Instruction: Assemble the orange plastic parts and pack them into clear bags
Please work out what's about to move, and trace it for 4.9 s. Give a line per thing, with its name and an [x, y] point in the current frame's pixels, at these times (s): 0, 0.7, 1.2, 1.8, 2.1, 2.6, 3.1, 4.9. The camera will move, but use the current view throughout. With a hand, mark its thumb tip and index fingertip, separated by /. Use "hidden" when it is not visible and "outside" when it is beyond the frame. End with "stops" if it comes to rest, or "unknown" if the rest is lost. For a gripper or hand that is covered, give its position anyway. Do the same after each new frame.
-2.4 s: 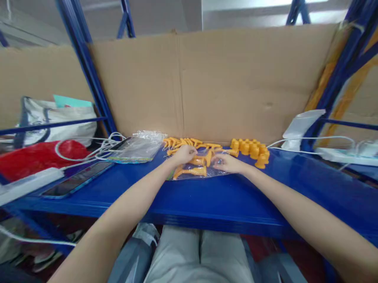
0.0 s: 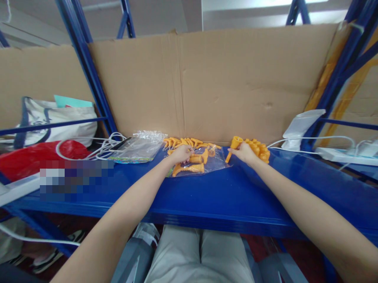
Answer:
orange T-shaped plastic handle: [229, 155] [230, 158] [226, 156] [230, 164] [231, 164] [227, 169] [219, 167] hidden
orange bell-shaped plastic base: [236, 142] [218, 159] [211, 156] [208, 159] [208, 159] [204, 164] hidden hidden
left hand: [193, 153]/[194, 155] [194, 151]/[195, 155] [195, 149]/[197, 152] [196, 154]/[199, 153] [196, 153]/[198, 153] [204, 156]/[200, 155] [203, 154]/[201, 153] [197, 151]/[197, 152]
right hand: [228, 148]/[229, 146] [231, 159]/[228, 161] [219, 158]/[217, 159] [220, 161]/[220, 161] [218, 161]/[220, 161] [215, 167]/[220, 169] [212, 162]/[208, 161] [213, 159]/[215, 165]

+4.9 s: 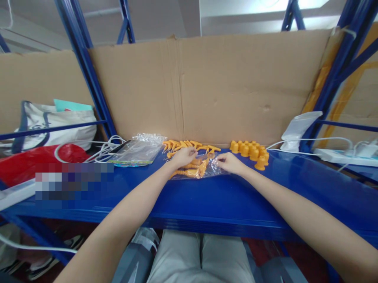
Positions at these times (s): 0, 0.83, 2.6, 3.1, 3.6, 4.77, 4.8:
clear plastic bag of orange parts: [197, 167] [199, 167] [210, 163] stops
orange T-shaped plastic handle: [213, 149] [212, 148] [242, 164] [239, 165] [231, 165] [228, 162] [228, 162]
orange bell-shaped plastic base: hidden hidden [220, 159] [217, 159] [212, 162] hidden hidden
left hand: [197, 153]/[197, 155] [196, 152]/[197, 155] [201, 146]/[204, 147] [204, 149]/[207, 152] [208, 153]/[205, 148] [209, 156]/[210, 158] [209, 156]/[210, 157]
right hand: [213, 161]/[215, 167] [217, 153]/[209, 151] [230, 164]/[237, 166] [227, 164]/[227, 166] [221, 161]/[216, 159] [222, 155]/[229, 159] [222, 155]/[229, 159]

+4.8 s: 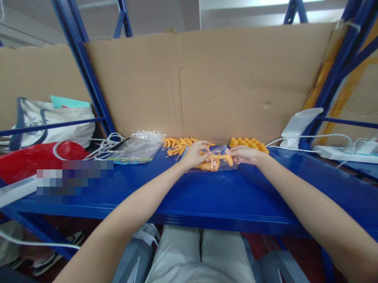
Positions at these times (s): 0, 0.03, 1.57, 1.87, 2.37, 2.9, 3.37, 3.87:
right hand: [222, 152]/[229, 156] [222, 152]/[229, 156] [215, 159]/[216, 160] [216, 162]/[213, 159] [220, 165]/[218, 162] [219, 164]/[218, 162] [216, 163]/[216, 163] [219, 167]/[220, 166]

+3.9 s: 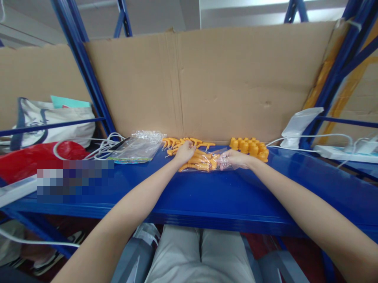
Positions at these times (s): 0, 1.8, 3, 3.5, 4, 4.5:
clear plastic bag of orange parts: [204, 161] [212, 171] [214, 172] [215, 172] stops
left hand: [193, 145]/[194, 146] [199, 154]/[199, 156] [198, 155]/[196, 154] [198, 157]/[197, 156] [198, 157]/[199, 154] [196, 160]/[199, 157]
right hand: [218, 166]/[220, 165] [224, 148]/[228, 153] [225, 155]/[227, 154] [226, 158]/[227, 155] [229, 157]/[225, 155] [230, 158]/[230, 156]

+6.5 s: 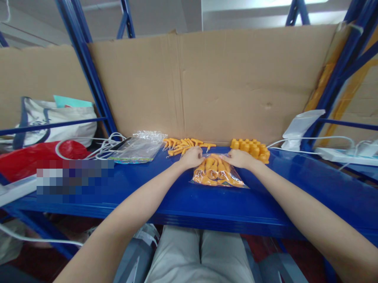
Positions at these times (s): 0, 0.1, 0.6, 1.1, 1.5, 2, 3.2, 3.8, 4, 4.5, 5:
clear plastic bag of orange parts: [217, 171] [217, 172] [218, 173] [218, 173] [218, 172] [214, 169] [212, 166] [213, 166] [212, 167] [215, 174] [216, 177]
right hand: [219, 156]/[228, 162] [219, 156]/[227, 159] [221, 158]/[210, 158] [224, 157]/[217, 163] [224, 158]/[219, 163] [228, 157]/[222, 157] [218, 157]/[227, 165] [221, 148]/[233, 159] [229, 139]/[233, 149] [221, 151]/[224, 160] [221, 155]/[219, 163]

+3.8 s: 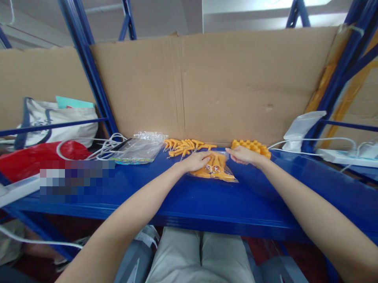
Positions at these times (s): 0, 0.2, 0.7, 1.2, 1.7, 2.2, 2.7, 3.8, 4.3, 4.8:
clear plastic bag of orange parts: [214, 167] [213, 169] [216, 175] [217, 178] [212, 173] [217, 169] [218, 168] hidden [306, 160] [306, 159]
left hand: [209, 158]/[213, 154] [210, 160]/[214, 156] [215, 162]/[219, 159] [213, 161]/[217, 161] [208, 156]/[209, 158] [211, 155]/[210, 151] [211, 154]/[211, 148] [205, 149]/[204, 141] [206, 151]/[205, 144] [194, 157]/[192, 148]
right hand: [222, 149]/[234, 160] [230, 140]/[234, 150] [222, 153]/[225, 162] [222, 156]/[220, 164] [216, 160]/[215, 160] [222, 155]/[215, 155] [219, 156]/[214, 156] unknown

